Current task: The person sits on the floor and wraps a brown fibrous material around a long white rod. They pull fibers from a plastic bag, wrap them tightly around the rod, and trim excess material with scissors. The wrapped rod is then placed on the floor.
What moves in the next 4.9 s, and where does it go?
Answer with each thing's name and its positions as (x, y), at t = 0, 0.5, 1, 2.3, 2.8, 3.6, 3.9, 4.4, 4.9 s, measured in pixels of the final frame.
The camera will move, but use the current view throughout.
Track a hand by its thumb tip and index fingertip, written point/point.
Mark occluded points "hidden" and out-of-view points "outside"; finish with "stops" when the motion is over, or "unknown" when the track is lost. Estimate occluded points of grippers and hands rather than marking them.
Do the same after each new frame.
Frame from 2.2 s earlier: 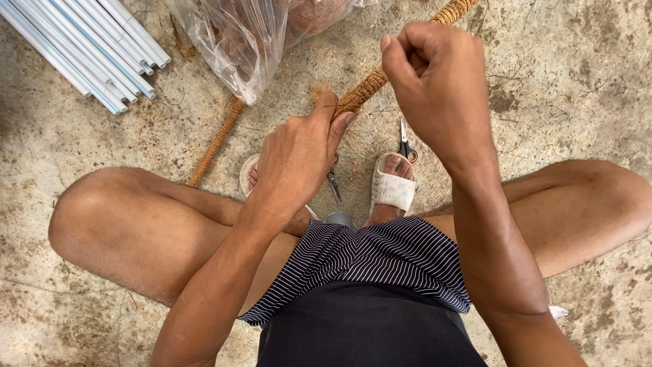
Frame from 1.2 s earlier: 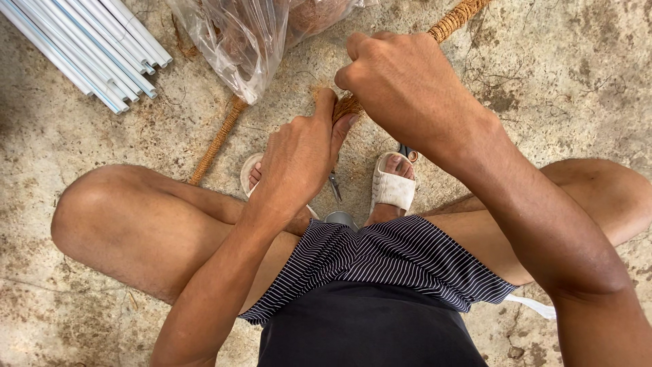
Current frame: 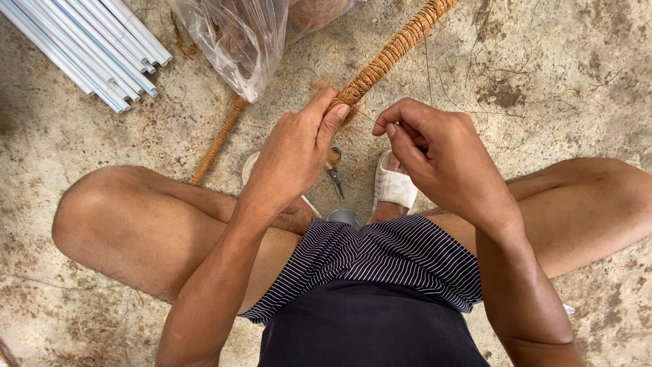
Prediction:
coir-wrapped white rod: (387, 57) (386, 53) (409, 69) (366, 44) (350, 38) (311, 33) (303, 28) (395, 36) (353, 24)
thin black thread: (365, 115) (369, 117) (379, 124) (439, 12) (443, 4) (330, 118) (357, 16) (430, 81) (411, 136)
left hand: (342, 114)/(334, 98) (337, 108)/(333, 92) (350, 118)/(364, 152) (322, 122)/(357, 144) (305, 117)/(347, 140) (276, 108)/(332, 123) (268, 110)/(324, 115) (337, 114)/(337, 79) (319, 100)/(320, 69)
right hand: (388, 130)/(376, 134) (395, 136)/(379, 143) (395, 128)/(387, 138) (477, 121)/(435, 125) (503, 49)/(474, 86) (460, 52)/(463, 62) (414, 119)/(417, 134) outside/(456, 18) (525, 145)/(493, 175)

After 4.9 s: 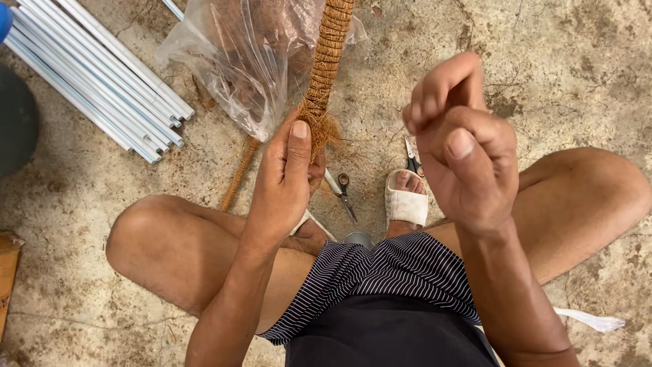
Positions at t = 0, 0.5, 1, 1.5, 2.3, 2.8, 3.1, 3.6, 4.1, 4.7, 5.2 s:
coir-wrapped white rod: (326, 63) (326, 70) (340, 74) (359, 79) (361, 77) (336, 80) (336, 80) (385, 95) (506, 170) (497, 157) (491, 143)
thin black thread: (372, 143) (344, 130) (337, 124) hidden hidden (350, 126) hidden hidden hidden hidden hidden
left hand: (303, 125)/(307, 101) (298, 127)/(326, 106) (308, 127)/(346, 119) (317, 134)/(344, 117) (337, 149)/(330, 125) (324, 137)/(338, 117) (323, 142)/(340, 113) (339, 184)/(364, 187) (400, 235)/(412, 207) (401, 229)/(418, 228) (398, 216)/(402, 206)
right hand: (454, 136)/(450, 169) (351, 137)/(368, 120) (340, 132)/(347, 123) (352, 135)/(335, 129) (353, 136)/(348, 134) (352, 135)/(355, 114) (348, 137)/(379, 159) (373, 160)/(385, 169) (367, 170)/(404, 164) (349, 182)/(392, 160) (349, 136)/(364, 146)

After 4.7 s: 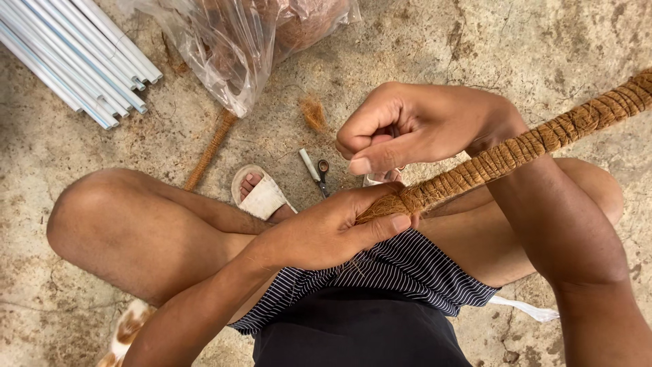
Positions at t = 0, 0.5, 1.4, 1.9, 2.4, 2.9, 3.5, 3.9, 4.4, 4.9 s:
coir-wrapped white rod: (509, 155) (503, 139) (469, 213) (514, 184) (473, 134) (473, 129) (421, 85) (384, 92) (360, 113) (355, 117)
thin black thread: hidden hidden hidden hidden (368, 196) (378, 183) (376, 157) (379, 176) (395, 175) (379, 197)
left hand: (406, 224)/(417, 222) (402, 210)/(402, 199) (368, 234)/(367, 219) (367, 221)/(371, 204) (359, 199)/(357, 172) (360, 196)/(361, 175) (362, 166)/(380, 170) (346, 181)/(382, 202) (331, 240)/(377, 272) (341, 276)/(383, 312)
right hand: (359, 171)/(404, 150) (358, 121)/(370, 133) (351, 168)/(378, 192) (393, 209)/(416, 217) (384, 214)/(392, 211) (404, 204)/(399, 208) (387, 168)/(401, 172) (394, 171)/(402, 182) (395, 238)/(420, 233) (396, 224)/(396, 233)

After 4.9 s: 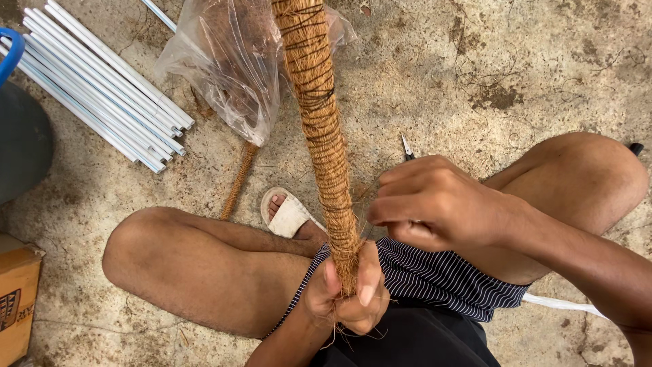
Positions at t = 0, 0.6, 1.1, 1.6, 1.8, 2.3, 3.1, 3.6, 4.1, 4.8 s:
coir-wrapped white rod: (321, 122) (443, 126) (481, 131) (345, 117) (349, 117) (385, 123) (383, 124) (407, 146) (415, 161) (402, 138)
thin black thread: (364, 192) (389, 171) (414, 134) (398, 154) (392, 161) (379, 178) hidden hidden hidden hidden
left hand: (324, 264)/(365, 295) (390, 242)/(427, 230) (366, 242)/(375, 215) (320, 213)/(356, 211) (322, 217)/(359, 215) (345, 222)/(359, 209) (345, 222)/(357, 212) (334, 243)/(335, 225) (326, 261)/(327, 240) (317, 255)/(321, 233)
right hand: (382, 215)/(384, 224) (374, 219)/(355, 206) (401, 175)/(352, 131) (387, 190)/(363, 187) (371, 162)/(365, 145) (388, 166)/(379, 169) (400, 238)/(372, 250) (467, 66)/(433, 41) (528, 18)/(507, 23) unknown

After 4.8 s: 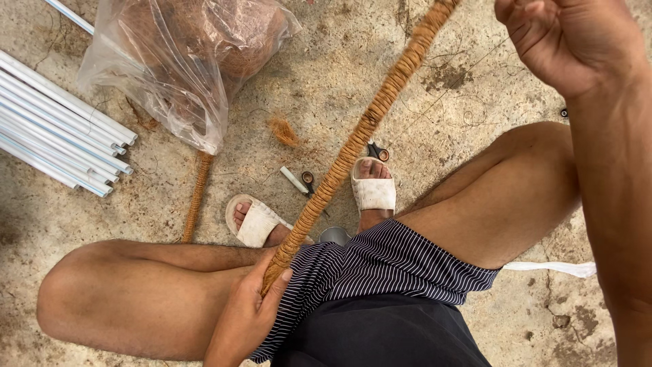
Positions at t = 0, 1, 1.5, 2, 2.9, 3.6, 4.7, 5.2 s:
coir-wrapped white rod: (362, 136) (233, 127) (242, 132) (445, 141) (468, 172) (463, 149) (275, 145) (240, 148)
left hand: (289, 270)/(291, 244) (249, 216)/(279, 198) (250, 225)/(293, 214) (353, 270)/(385, 276) (373, 280)/(404, 284) (382, 271)/(410, 264) (287, 255)/(337, 250) (266, 250)/(307, 252)

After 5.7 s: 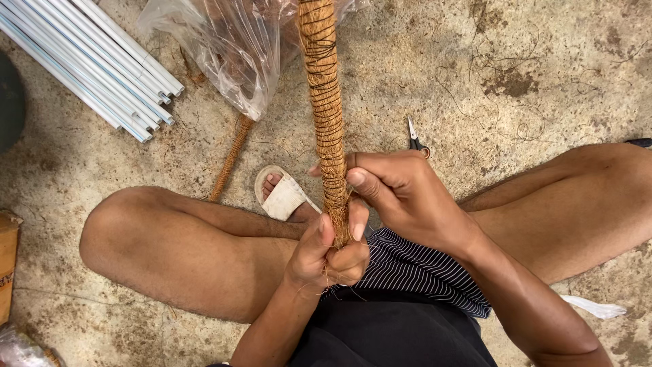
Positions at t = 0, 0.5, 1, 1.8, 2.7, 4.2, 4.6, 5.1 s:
coir-wrapped white rod: (327, 114) (352, 117) (355, 117) (358, 119) (351, 109) (336, 99) (351, 98) (354, 95)
thin black thread: (349, 168) (372, 171) (374, 166) (377, 167) (367, 157) (344, 168) (341, 180) (345, 185)
left hand: (318, 216)/(355, 237) (330, 222)/(364, 249) (334, 210)/(377, 226) (343, 216)/(373, 208) (361, 210)/(357, 193) (331, 186)/(351, 196) (338, 190)/(356, 198) (337, 190)/(357, 183)
right hand: (348, 178)/(343, 190) (359, 207)/(340, 199) (356, 193)/(359, 198) (360, 199)/(354, 200) (348, 183)/(349, 187) (347, 197)/(355, 209) (347, 189)/(348, 191) (354, 197)/(355, 206)

